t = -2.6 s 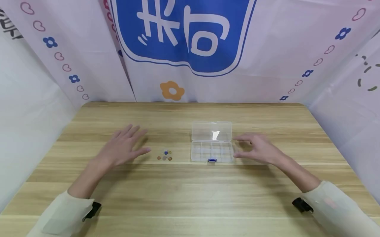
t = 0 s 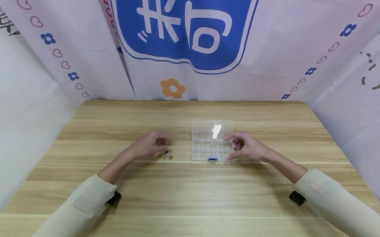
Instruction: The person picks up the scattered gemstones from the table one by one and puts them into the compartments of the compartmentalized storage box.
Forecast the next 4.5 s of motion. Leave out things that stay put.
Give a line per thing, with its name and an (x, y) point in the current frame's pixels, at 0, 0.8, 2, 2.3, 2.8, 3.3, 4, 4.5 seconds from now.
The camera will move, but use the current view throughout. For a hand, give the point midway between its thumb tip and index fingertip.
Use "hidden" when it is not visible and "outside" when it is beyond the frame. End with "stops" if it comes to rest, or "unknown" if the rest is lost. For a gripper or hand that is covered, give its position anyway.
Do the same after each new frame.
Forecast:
small clear gemstone: hidden (168, 149) (171, 146) (177, 144) (181, 144) (187, 143) (198, 143) (202, 144)
left hand: (165, 146) (163, 150) (167, 145) (170, 144) (175, 144) (181, 143) (193, 144) (196, 144)

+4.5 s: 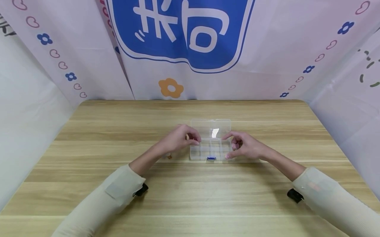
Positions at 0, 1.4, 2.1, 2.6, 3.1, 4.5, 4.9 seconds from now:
small clear gemstone: (200, 144) (206, 143) (210, 143) (215, 143) (219, 142) (226, 142) hidden
left hand: (195, 144) (201, 143) (205, 143) (210, 143) (213, 142) (220, 142) (217, 141)

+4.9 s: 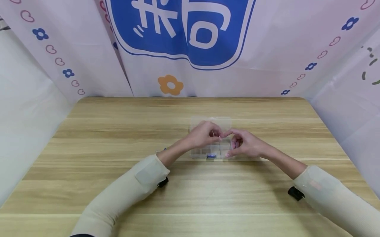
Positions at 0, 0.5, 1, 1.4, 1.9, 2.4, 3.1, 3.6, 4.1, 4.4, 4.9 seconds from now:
small pale translucent gemstone: hidden hidden hidden hidden hidden (160, 149) (159, 151) (159, 150) (164, 144) (167, 141) (173, 139)
left hand: (217, 139) (200, 137) (183, 139) (176, 139) (162, 143) (154, 149) (153, 153) (152, 150) (157, 145) (162, 141) (167, 139)

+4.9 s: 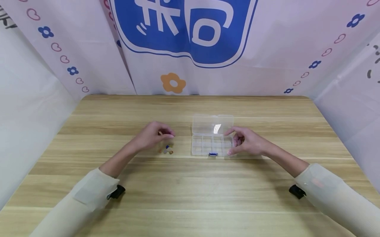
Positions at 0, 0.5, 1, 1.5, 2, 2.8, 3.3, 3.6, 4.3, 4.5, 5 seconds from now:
small pale translucent gemstone: (175, 136) (181, 137) (187, 136) (195, 136) (204, 136) (214, 139) (217, 138) (220, 139) (228, 142) (229, 143) hidden
left hand: (169, 137) (175, 137) (181, 137) (190, 136) (198, 137) (208, 139) (211, 139) (214, 140) (222, 143) stops

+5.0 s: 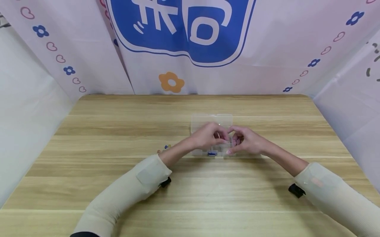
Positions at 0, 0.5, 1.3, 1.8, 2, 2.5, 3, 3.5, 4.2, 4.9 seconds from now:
small orange gemstone: (159, 151) (159, 151) (159, 151) (159, 151) (159, 151) (158, 153) (161, 150) (161, 148) (165, 143) (171, 139)
left hand: (221, 143) (201, 140) (170, 142) (157, 143) (156, 147) (153, 153) (155, 149) (155, 147) (160, 143) (166, 139)

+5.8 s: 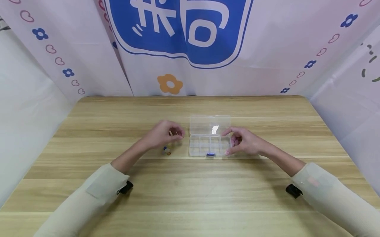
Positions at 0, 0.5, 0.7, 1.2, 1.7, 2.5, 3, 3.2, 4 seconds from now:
small orange gemstone: (183, 137) (190, 136) (193, 136) (197, 137) (201, 137) (208, 138) (211, 137) (212, 137) hidden
left hand: (178, 138) (185, 137) (187, 137) (191, 137) (195, 138) (202, 138) (205, 138) (206, 138) (210, 136)

